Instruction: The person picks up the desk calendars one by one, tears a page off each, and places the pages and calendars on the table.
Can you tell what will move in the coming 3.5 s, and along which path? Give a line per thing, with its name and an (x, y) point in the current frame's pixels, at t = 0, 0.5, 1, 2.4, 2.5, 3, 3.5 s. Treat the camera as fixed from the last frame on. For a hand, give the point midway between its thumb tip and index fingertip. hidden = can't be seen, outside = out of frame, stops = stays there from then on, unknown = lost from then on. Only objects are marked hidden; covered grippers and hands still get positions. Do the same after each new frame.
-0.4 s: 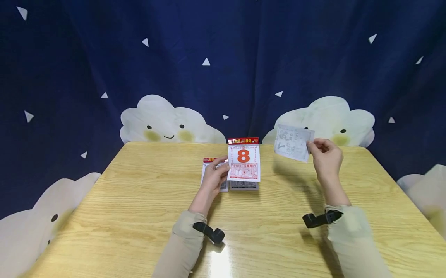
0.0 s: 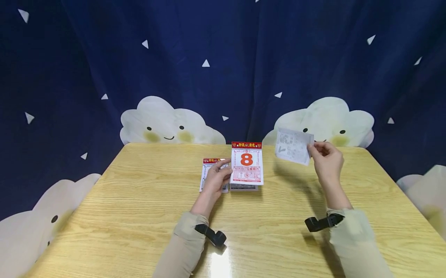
tear-off calendar with red 8: (247, 163) (255, 168) (258, 173) (269, 181) (269, 181) (274, 179) (274, 180)
white calendar page with black 7: (294, 146) (294, 152) (297, 156) (299, 178) (298, 179) (302, 181) (302, 182)
left hand: (234, 164) (241, 168) (246, 172) (258, 180) (258, 181) (264, 184) (263, 185)
right hand: (312, 145) (312, 148) (312, 151) (303, 186) (303, 188) (305, 194) (303, 196)

